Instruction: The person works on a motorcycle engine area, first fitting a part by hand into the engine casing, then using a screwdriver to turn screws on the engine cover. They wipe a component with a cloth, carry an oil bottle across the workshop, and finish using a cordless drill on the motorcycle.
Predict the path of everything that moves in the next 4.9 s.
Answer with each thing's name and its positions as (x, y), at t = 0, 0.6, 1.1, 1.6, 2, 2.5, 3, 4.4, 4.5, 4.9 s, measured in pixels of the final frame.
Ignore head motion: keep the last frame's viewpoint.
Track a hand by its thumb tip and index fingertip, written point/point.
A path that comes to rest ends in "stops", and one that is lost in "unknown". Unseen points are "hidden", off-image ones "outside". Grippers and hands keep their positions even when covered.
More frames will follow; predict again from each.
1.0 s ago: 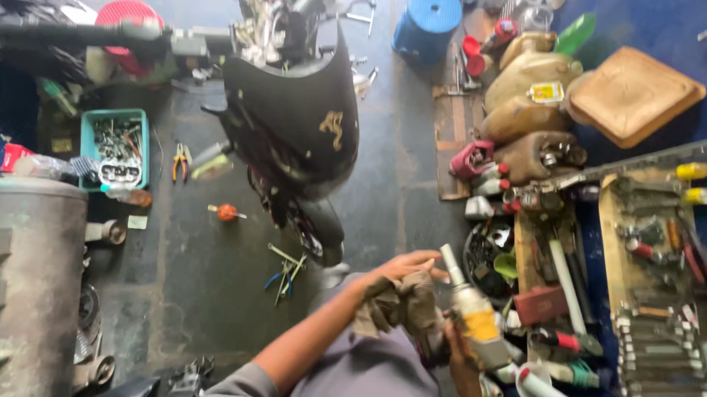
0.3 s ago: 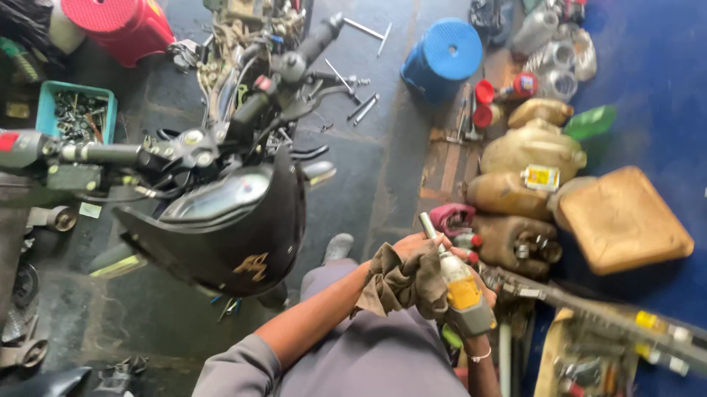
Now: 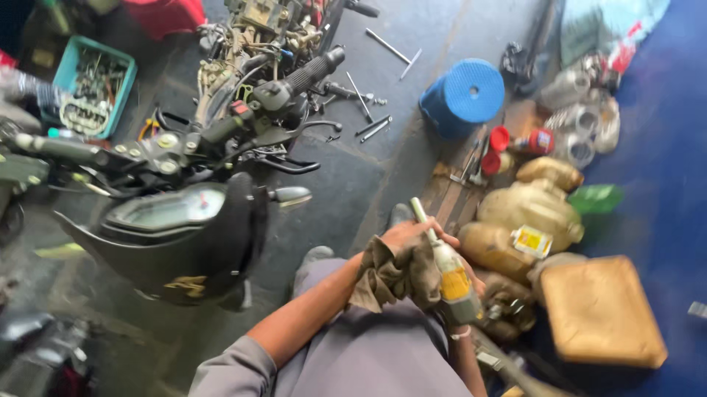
yellow cordless impact driver: (453, 281) (465, 169) (431, 106) (406, 102) (378, 134) hidden hidden (366, 105) (364, 98) (376, 69)
brown cloth rag: (392, 276) (424, 180) (402, 134) (420, 148) (412, 152) (378, 158) (389, 171) (380, 143) (383, 139) (372, 146)
blue plastic stool: (464, 97) (464, 97) (464, 97) (464, 97) (454, 107) (467, 109) (452, 163) (406, 129) stops
motorcycle side stand: (356, 96) (356, 96) (356, 96) (356, 96) (356, 96) (356, 96) (356, 96) (356, 96) (356, 96) (322, 69)
left hand: (431, 219)/(441, 231) (418, 124)/(435, 129) (402, 81)/(406, 86) (400, 112)/(392, 114) (384, 129)/(381, 132) (366, 139)/(352, 141) (372, 154)/(359, 162) (359, 134)/(352, 136) (356, 127)/(352, 129) (344, 60)/(333, 50)
right hand: (442, 261)/(441, 239) (450, 178)/(446, 150) (422, 104)/(406, 104) (404, 104)/(388, 108) (402, 114)/(389, 111) (415, 123)/(407, 118) (399, 174)/(391, 176) (361, 112)/(352, 90) (358, 103)/(352, 84) (366, 70)/(365, 61)

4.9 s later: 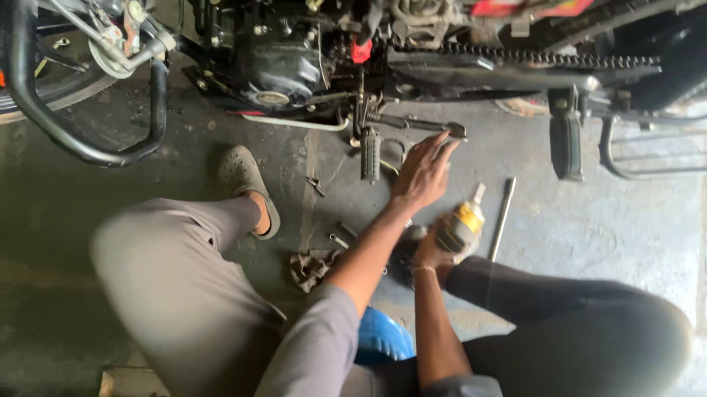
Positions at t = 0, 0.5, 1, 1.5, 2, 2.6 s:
yellow cordless impact driver: (461, 226) (483, 218) (387, 203) (376, 179) (375, 172) (380, 172)
motorcycle side stand: (420, 125) (388, 161) (336, 155) stops
left hand: (452, 158)/(461, 127) (414, 202)/(427, 180) (362, 188)/(365, 171) (357, 151)/(365, 129) (358, 141)/(364, 126) (359, 139)/(366, 139)
right hand: (451, 207)/(469, 200) (465, 197)/(470, 193) (381, 193)/(395, 159) (372, 170)/(371, 142) (366, 166)/(383, 128) (360, 166)/(384, 129)

